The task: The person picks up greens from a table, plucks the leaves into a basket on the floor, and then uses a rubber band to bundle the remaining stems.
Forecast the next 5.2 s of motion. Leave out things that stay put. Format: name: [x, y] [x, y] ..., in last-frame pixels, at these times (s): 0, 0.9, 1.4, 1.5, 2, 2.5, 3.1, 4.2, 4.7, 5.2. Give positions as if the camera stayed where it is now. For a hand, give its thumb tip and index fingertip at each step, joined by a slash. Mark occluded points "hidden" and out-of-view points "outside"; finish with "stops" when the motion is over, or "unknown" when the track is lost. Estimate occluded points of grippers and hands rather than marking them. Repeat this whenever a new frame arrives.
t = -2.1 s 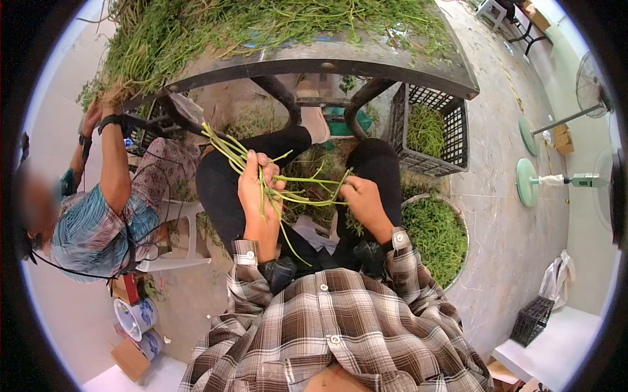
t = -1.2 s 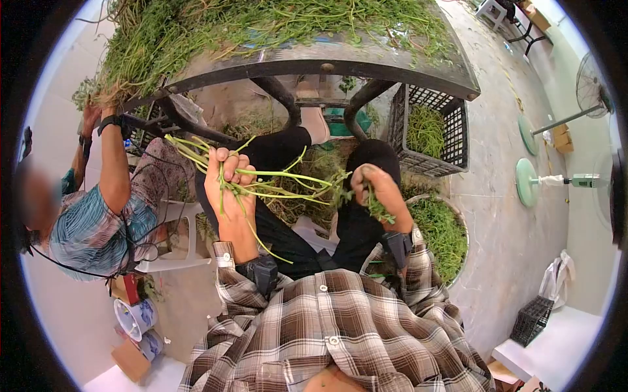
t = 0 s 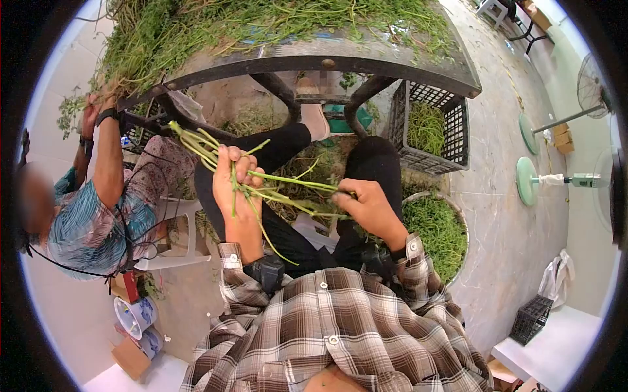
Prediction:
bunch of green stems: [247, 179] [278, 171] [285, 165] [293, 165] [289, 168] [301, 166] [305, 170] [389, 156] [344, 161] [342, 167]
left hand: [218, 147]/[235, 156] [262, 131]/[277, 145] [294, 148]/[305, 165] [301, 149]/[311, 164] [294, 150]/[303, 163] [318, 170]/[315, 170] [310, 163]/[316, 166] [305, 161]/[310, 168] [321, 175]/[318, 171] [323, 179]/[324, 167]
right hand: [336, 199]/[340, 199] [451, 219]/[452, 214] [322, 172]/[317, 149] [311, 182]/[305, 153] [300, 203]/[299, 172] [321, 182]/[327, 183] [324, 190]/[332, 193] [383, 162]/[375, 166] [345, 163]/[337, 171] [340, 164]/[334, 172]

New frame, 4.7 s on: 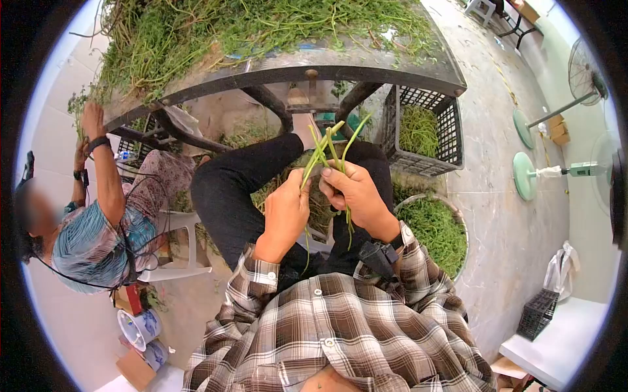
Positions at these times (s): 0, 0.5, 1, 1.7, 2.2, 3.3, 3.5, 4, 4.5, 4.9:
bunch of green stems: [328, 167] [326, 173] [444, 159] [304, 197] [314, 194] [327, 193] stops
left hand: [307, 182]/[304, 178] [310, 186]/[309, 174] [296, 179]/[298, 176] [297, 170]/[306, 172] [298, 171]/[305, 185] [306, 177]/[300, 197] [305, 178]/[300, 199] [305, 177]/[301, 200] [300, 177]/[300, 199] [299, 178]/[300, 199]
right hand: [328, 169]/[320, 177] [323, 170]/[318, 177] [459, 124]/[453, 130] [300, 212]/[301, 222] [307, 203]/[311, 217] [323, 201]/[327, 217] [324, 201]/[328, 218] [326, 202]/[329, 216] [323, 202]/[320, 215] [323, 201]/[321, 215]

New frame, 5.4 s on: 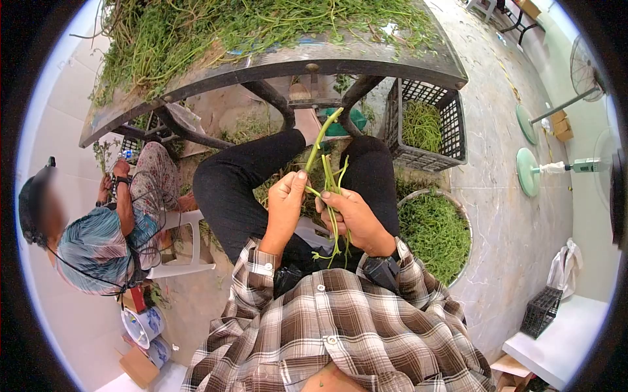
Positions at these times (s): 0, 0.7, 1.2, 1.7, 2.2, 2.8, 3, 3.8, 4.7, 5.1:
bunch of green stems: [329, 189] [330, 191] [333, 190] [417, 168] [346, 178] [322, 184] [324, 185] [361, 166] stops
left hand: [302, 172]/[306, 192] [305, 177]/[310, 194] [307, 176]/[311, 193] [244, 166]/[256, 178] [277, 165]/[287, 169] [306, 176]/[315, 178] [308, 176]/[316, 174] [350, 225]/[346, 216] [336, 225]/[335, 222] [331, 223]/[332, 220]

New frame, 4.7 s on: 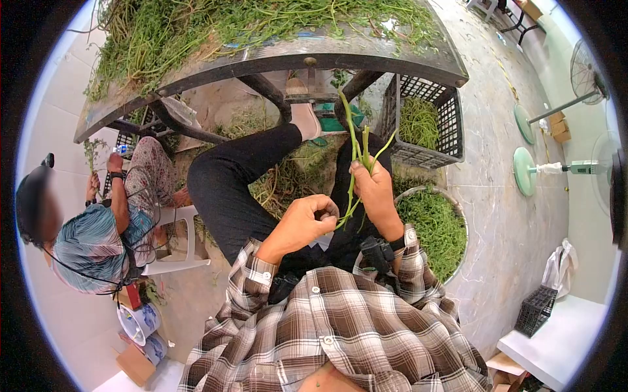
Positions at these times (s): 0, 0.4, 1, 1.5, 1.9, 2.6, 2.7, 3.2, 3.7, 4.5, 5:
bunch of green stems: [360, 165] [358, 165] [356, 170] [358, 170] [358, 170] [363, 170] [364, 170] [376, 170] [451, 197] [462, 188] hidden
left hand: [333, 222]/[332, 219] [328, 220]/[329, 217] [330, 219]/[333, 217] [332, 219]/[334, 217] [331, 221]/[333, 219] [325, 212]/[329, 213] [324, 210]/[328, 211] [324, 207]/[328, 208] [310, 195]/[313, 195] [311, 197]/[315, 195] [321, 199]/[325, 199]
right hand: [355, 164]/[352, 169] [353, 166]/[350, 170] [351, 169]/[349, 175] [352, 167]/[350, 176] [353, 168]/[351, 176] [360, 164]/[358, 173] [361, 164]/[358, 172] [373, 164]/[371, 171] [452, 191]/[448, 194] [463, 183]/[459, 190] [439, 143]/[436, 150]

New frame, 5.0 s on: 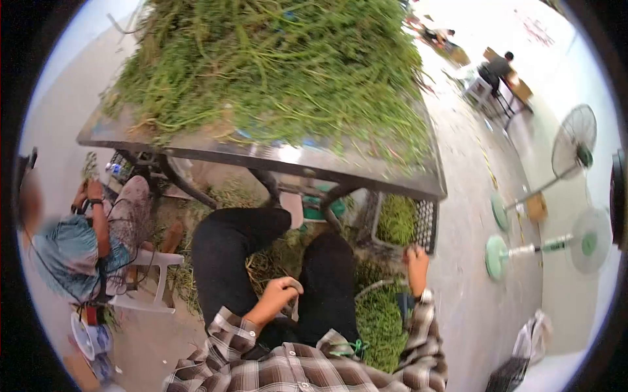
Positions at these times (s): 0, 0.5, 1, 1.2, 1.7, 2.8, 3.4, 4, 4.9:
leafy sprig with reddish stem: hidden hidden hidden hidden hidden [274, 79] [274, 79] [285, 44] [355, 2]
left hand: [297, 292]/[301, 292] [303, 290]/[308, 289] [293, 234]/[298, 235] [305, 243]/[309, 242] [307, 242]/[312, 244] [309, 248]/[311, 249] [309, 249]/[311, 250] [308, 249]/[310, 249] [305, 249]/[305, 249]
right hand: [411, 249]/[407, 255] [388, 188]/[388, 201] [371, 164]/[379, 179] [343, 115]/[355, 125] [260, 63]/[277, 45] [319, 118]/[322, 107] [278, 67]/[290, 57] outside outside

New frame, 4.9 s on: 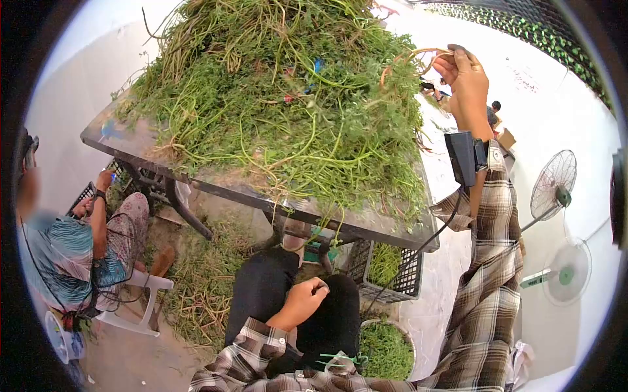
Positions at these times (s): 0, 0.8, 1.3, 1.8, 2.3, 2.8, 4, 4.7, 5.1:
leafy sprig with reddish stem: [397, 83] [324, 286] [312, 313] [307, 315] [307, 319] [307, 327] [311, 328] [285, 320] [290, 317]
left hand: [326, 290]/[324, 290] [295, 290]/[294, 273] [320, 308]/[321, 309] [317, 311]/[316, 300] [317, 329]/[328, 307] [335, 334]/[337, 325] [317, 319]/[313, 329] [287, 289]/[291, 304] [303, 299]/[300, 293]
right hand: [458, 51]/[447, 48] [394, 250]/[377, 253] [349, 291]/[335, 291] [322, 314]/[316, 304] [318, 321]/[311, 318] [311, 332]/[307, 326] [367, 270]/[361, 276] [298, 335]/[302, 325] [304, 326]/[305, 319]

